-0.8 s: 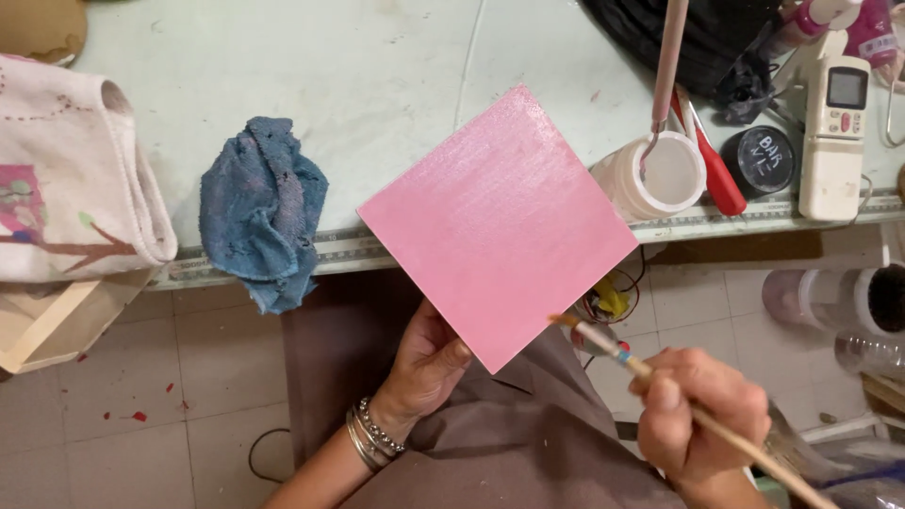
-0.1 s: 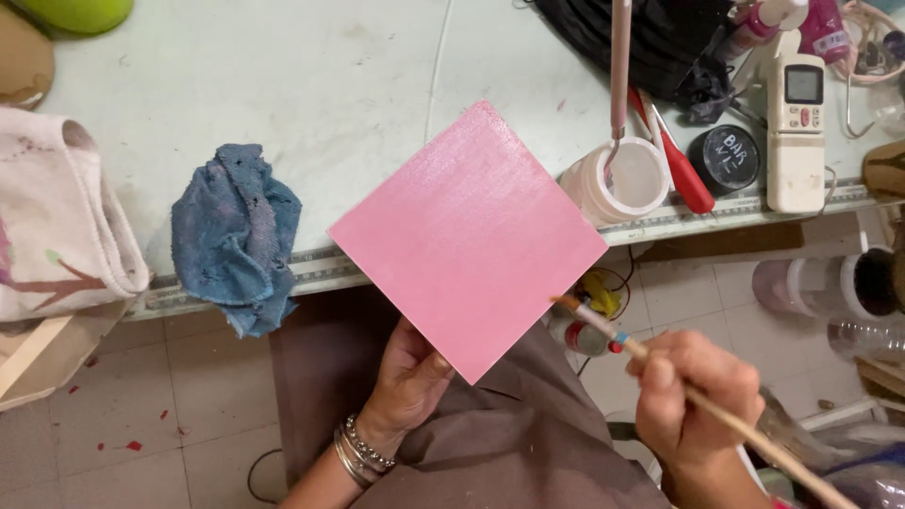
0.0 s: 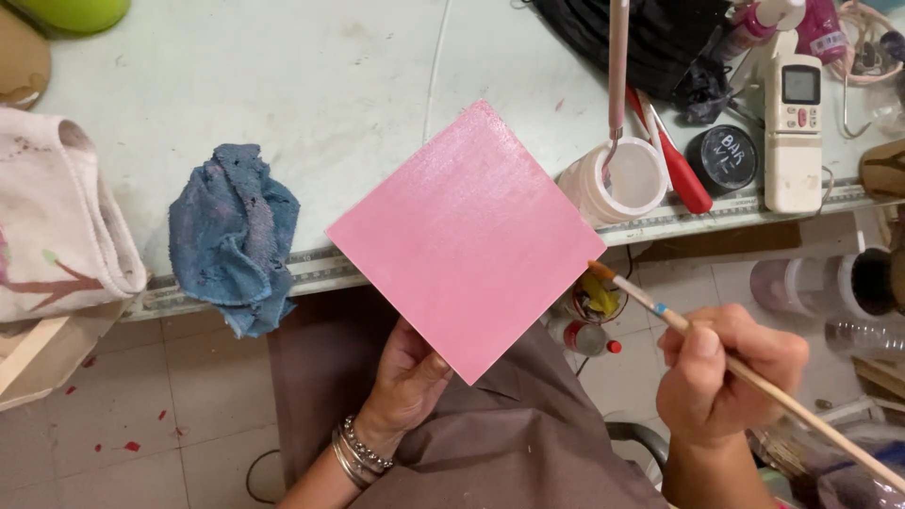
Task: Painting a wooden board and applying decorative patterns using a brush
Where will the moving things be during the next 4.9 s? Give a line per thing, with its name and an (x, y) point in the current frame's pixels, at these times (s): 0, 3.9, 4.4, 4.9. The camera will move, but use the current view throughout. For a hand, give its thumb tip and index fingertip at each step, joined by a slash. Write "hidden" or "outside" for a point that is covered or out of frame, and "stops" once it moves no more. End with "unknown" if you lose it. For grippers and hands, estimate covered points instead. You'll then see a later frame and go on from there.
plain pink wooden box: (468, 242) outside outside outside
left hand: (444, 359)/(439, 302) outside outside outside

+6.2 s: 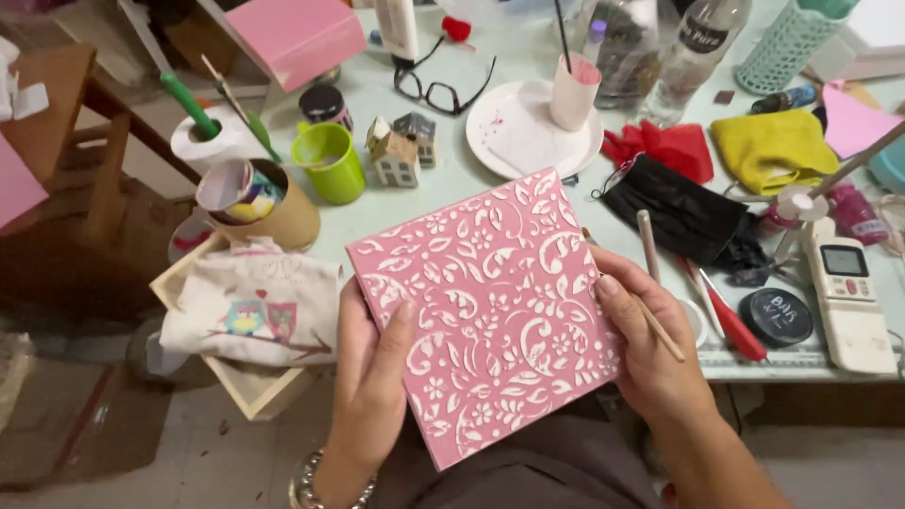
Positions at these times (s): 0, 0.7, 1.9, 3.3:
pink lid with white floral pattern: (485, 317) (493, 365) (495, 362) (525, 388)
wooden paintbrush with blue band: (639, 304) (609, 334) (591, 320) (801, 316)
left hand: (406, 305)/(404, 273) (431, 354)/(423, 322) (447, 370)/(451, 347) (485, 425)/(483, 393)
right hand: (601, 283)/(577, 253) (551, 362)/(568, 319) (541, 340)/(557, 308) (803, 325)/(805, 309)

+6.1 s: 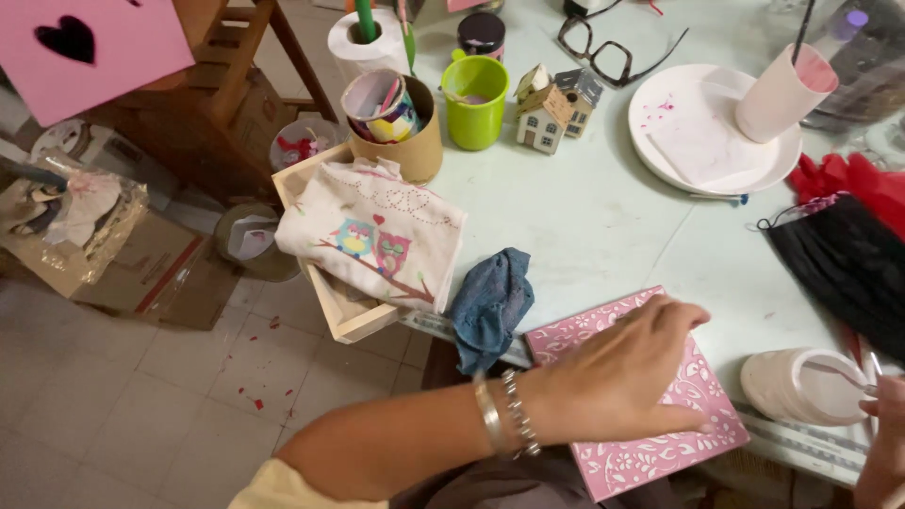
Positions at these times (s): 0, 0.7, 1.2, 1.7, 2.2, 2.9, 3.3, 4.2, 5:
small white plastic jar: (806, 386) (824, 378) (828, 374) (823, 372) (824, 382) (824, 387) (805, 379) (803, 383) (789, 392)
palette knife with pale handle: (870, 392) outside (890, 428) outside outside outside outside outside outside
left hand: (706, 437)/(701, 324) (781, 428)/(826, 338) (773, 403)/(857, 326) (780, 403)/(855, 315) (784, 416)/(844, 328) (796, 418)/(854, 334) (772, 419)/(829, 325) (782, 421)/(826, 329) (783, 449)/(804, 332)
right hand: (898, 386)/(876, 387) outside/(895, 391) outside/(890, 419) outside outside outside outside outside/(894, 471) outside

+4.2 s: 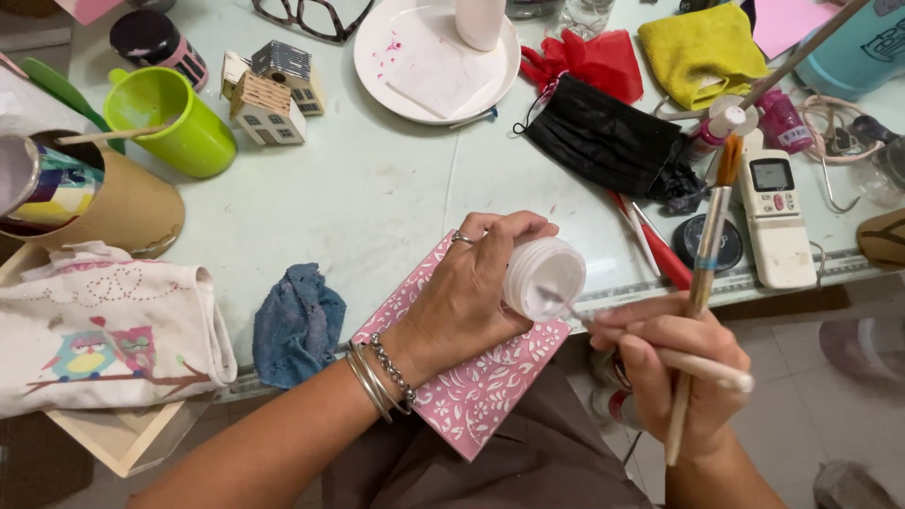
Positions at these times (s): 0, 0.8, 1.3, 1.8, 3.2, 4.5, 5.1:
pink lid with white floral pattern: (464, 359) (464, 359) (464, 359) (464, 359) (464, 359) (464, 359) (444, 340)
wooden paintbrush with blue band: (700, 297) (618, 197) (731, 324) (595, 311) (610, 265) (581, 327) (585, 331)
small white plastic jar: (544, 279) (539, 292) (516, 282) (517, 283) (465, 188) (442, 185) (442, 185)
palette knife with pale handle: (651, 348) (593, 215) (565, 208) (571, 208) (462, 106) (443, 132) (443, 132)
left hand: (551, 316)/(537, 224) (557, 342)/(529, 232) (530, 325)/(501, 222) (529, 307)/(501, 230) (488, 233)/(432, 146) (392, 418)/(363, 395) (412, 409)/(410, 388)
right hand: (636, 330)/(618, 326) (587, 221)/(583, 167) (761, 351)/(745, 325) (550, 293)/(553, 291) (638, 272)/(619, 257) (598, 343)/(596, 325) (626, 356)/(606, 318)

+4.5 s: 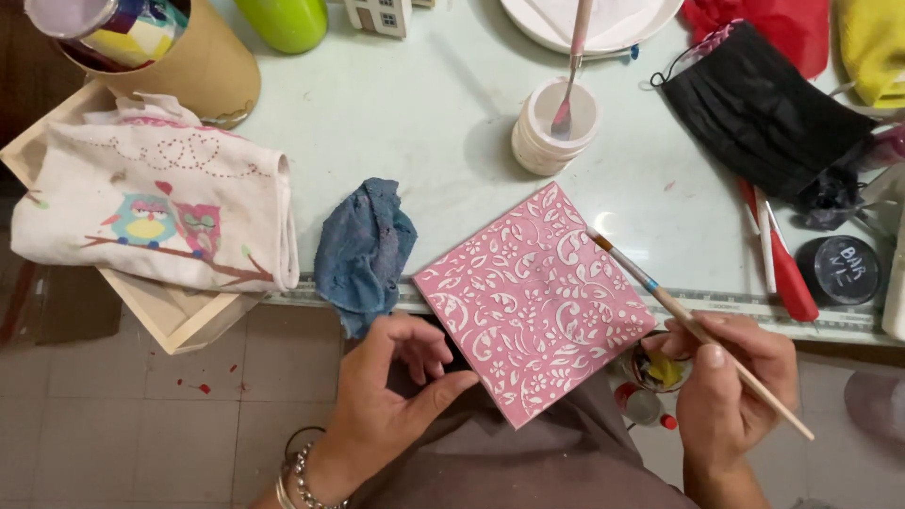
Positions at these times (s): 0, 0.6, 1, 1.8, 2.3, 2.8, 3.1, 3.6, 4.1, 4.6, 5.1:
pink lid with white floral pattern: (534, 303) (525, 301) (527, 299) (517, 302) (517, 302) (510, 303) (506, 297) (505, 300) (510, 300) (515, 300) (518, 301)
wooden paintbrush with blue band: (696, 329) (690, 333) (672, 330) (566, 357) (571, 340) (597, 310) (519, 363) (520, 362) (534, 351) (548, 357) (552, 364)
left hand: (467, 373)/(438, 340) (470, 362)/(468, 339) (477, 372)/(472, 336) (475, 375)/(473, 334) (473, 375)/(472, 339) (470, 374)/(469, 336) (464, 371)/(465, 335) (464, 372)/(466, 338) stops
right hand: (715, 354)/(715, 331) (741, 375)/(720, 326) (689, 351)/(695, 328) (580, 372)/(576, 361) (590, 346)/(584, 343) (600, 328)/(603, 322) (535, 376)/(530, 368) (526, 386)/(523, 373) (540, 377)/(537, 372) (554, 373)/(551, 367) (567, 367)/(567, 368)

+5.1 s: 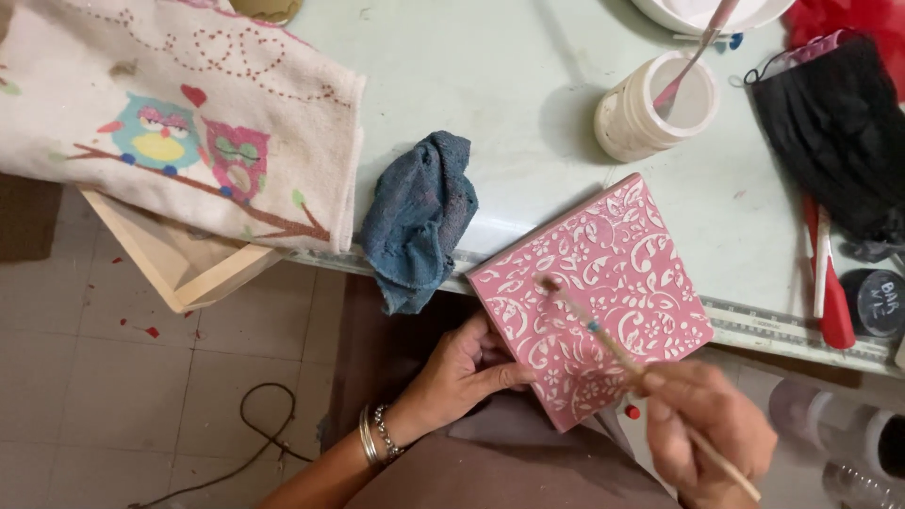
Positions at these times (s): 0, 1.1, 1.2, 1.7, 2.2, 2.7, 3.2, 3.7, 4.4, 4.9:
pink lid with white floral pattern: (591, 301) (588, 303) (589, 302) (591, 303) (590, 300) (590, 303) (590, 301) (585, 301) (572, 291) (563, 283)
wooden paintbrush with blue band: (645, 382) (725, 323) (727, 328) (738, 304) (749, 310) (757, 310) (737, 340) (836, 302) (810, 310) (786, 296)
left hand: (530, 374)/(523, 334) (527, 375)/(521, 328) (526, 374)/(519, 328) (527, 373)/(521, 329) (527, 372)/(520, 327) (526, 374)/(519, 327) (527, 374)/(519, 328) (516, 360)/(504, 312) (508, 386)/(499, 325) (542, 456)/(542, 407)
right hand: (667, 388)/(661, 388) (733, 340)/(729, 342) (733, 346)/(729, 347) (744, 322)/(743, 318) (756, 321)/(758, 313) (760, 320)/(758, 314) (756, 346)/(754, 338) (830, 380)/(829, 318) (829, 320)/(839, 294) (823, 300)/(806, 283)

